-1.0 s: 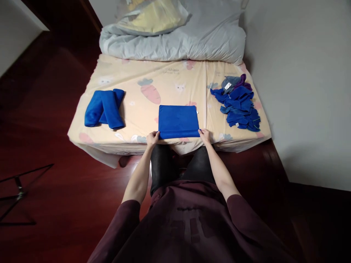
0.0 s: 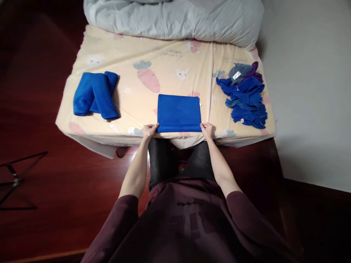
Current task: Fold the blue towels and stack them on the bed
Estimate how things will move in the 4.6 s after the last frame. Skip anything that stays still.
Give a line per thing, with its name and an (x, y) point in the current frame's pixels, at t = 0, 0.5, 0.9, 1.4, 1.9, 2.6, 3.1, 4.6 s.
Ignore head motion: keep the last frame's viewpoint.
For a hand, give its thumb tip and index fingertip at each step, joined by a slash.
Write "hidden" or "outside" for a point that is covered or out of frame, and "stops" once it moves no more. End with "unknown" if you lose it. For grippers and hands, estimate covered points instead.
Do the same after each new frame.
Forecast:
left hand: (159, 123)/(157, 128) (158, 123)/(155, 120) (165, 134)/(166, 125) (161, 128)/(162, 125) (160, 126)/(161, 124) (159, 123)/(158, 123) (161, 125)/(158, 126) (160, 124)/(157, 120)
right hand: (201, 123)/(201, 126) (201, 121)/(202, 121) (195, 133)/(193, 126) (202, 129)/(197, 123) (201, 127)/(198, 123) (200, 122)/(203, 128) (199, 123)/(202, 126) (201, 124)/(201, 122)

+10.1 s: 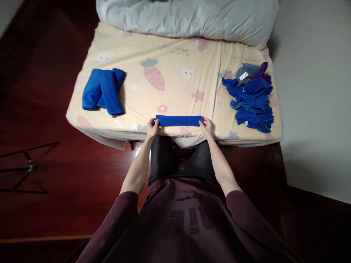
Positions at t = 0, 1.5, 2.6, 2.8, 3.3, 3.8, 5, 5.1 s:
blue towel: (179, 121) (179, 122) (173, 109) (164, 103) (136, 92) (130, 93) stops
left hand: (158, 119)/(158, 120) (171, 129)/(169, 130) (162, 105)/(155, 97) (155, 117)/(148, 104) (138, 114)/(136, 106) (131, 114)/(129, 105) (135, 113)/(132, 108) (135, 113)/(132, 108)
right hand: (200, 120)/(202, 119) (183, 123)/(184, 117) (160, 113)/(163, 103) (146, 108)/(153, 103) (101, 90)/(113, 80) (93, 83)/(104, 75) (97, 86)/(101, 73) (97, 85)/(100, 72)

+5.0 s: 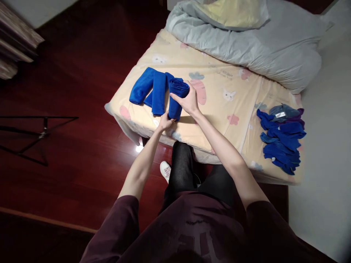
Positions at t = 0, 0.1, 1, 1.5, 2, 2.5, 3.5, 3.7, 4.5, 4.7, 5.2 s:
blue towel: (284, 134) (284, 134) (284, 134) (284, 134) (284, 134) (284, 134) (283, 136) (281, 138) (267, 162) (260, 163) (237, 179)
left hand: (175, 119)/(173, 113) (175, 120)/(173, 114) (172, 137)/(170, 128) (193, 167)/(195, 167) (195, 169)/(194, 168) (198, 137)/(201, 134) (180, 106)/(184, 97) (193, 129)/(197, 123) (235, 194)/(245, 194) (234, 194)/(241, 195) (239, 212)/(226, 212)
right hand: (169, 93)/(175, 82) (169, 93)/(175, 82) (181, 123)/(193, 109) (214, 171)/(214, 169) (228, 178)/(224, 175) (243, 186)/(238, 182) (280, 146)/(280, 142) (276, 148)/(272, 145) (238, 201)/(235, 199) (242, 199)/(237, 193) (242, 182)/(240, 174)

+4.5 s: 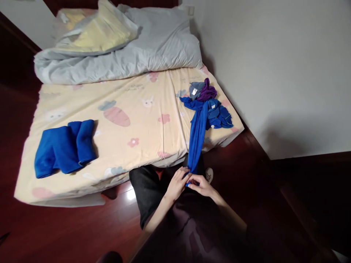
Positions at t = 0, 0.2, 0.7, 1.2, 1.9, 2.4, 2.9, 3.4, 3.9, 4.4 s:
blue towel: (197, 135) (192, 141) (184, 167) (175, 168) (152, 191) (126, 211) (127, 214) (155, 195) (129, 209) (127, 212)
left hand: (186, 180)/(193, 174) (182, 183)/(188, 179) (171, 202)/(164, 211) (136, 195)/(129, 201) (108, 204)/(105, 216) (60, 235)/(54, 254) (43, 246)/(42, 250) (106, 231)/(104, 224) (17, 252)/outside unknown
right hand: (188, 185)/(188, 184) (185, 183)/(183, 180) (190, 165)/(189, 159) (190, 171)/(191, 172) (190, 181)/(189, 180) (179, 192)/(177, 191) (187, 185)/(182, 185) (196, 167)/(200, 172) (200, 203)/(197, 202) (204, 188)/(206, 189)

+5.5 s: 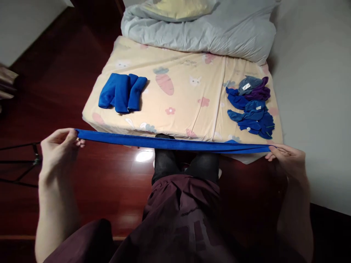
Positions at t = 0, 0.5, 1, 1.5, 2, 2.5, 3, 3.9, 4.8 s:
blue towel: (174, 144) (185, 125) (187, 85) (184, 113) (182, 114) (182, 114) (182, 114) (186, 117) (183, 114)
left hand: (81, 127)/(79, 132) (118, 91)/(114, 95) (118, 71)/(116, 76) (136, 120)/(137, 121) (174, 123)/(177, 119) (180, 127)/(183, 118) (180, 129)/(182, 119) (154, 100)/(155, 96) (152, 87)/(148, 88)
right hand: (265, 146)/(267, 145) (258, 106)/(258, 105) (258, 101)/(254, 98) (233, 132)/(229, 131) (229, 128)/(227, 122) (235, 113)/(236, 109) (233, 103)/(234, 103) (225, 103)/(225, 101) (230, 100)/(230, 100)

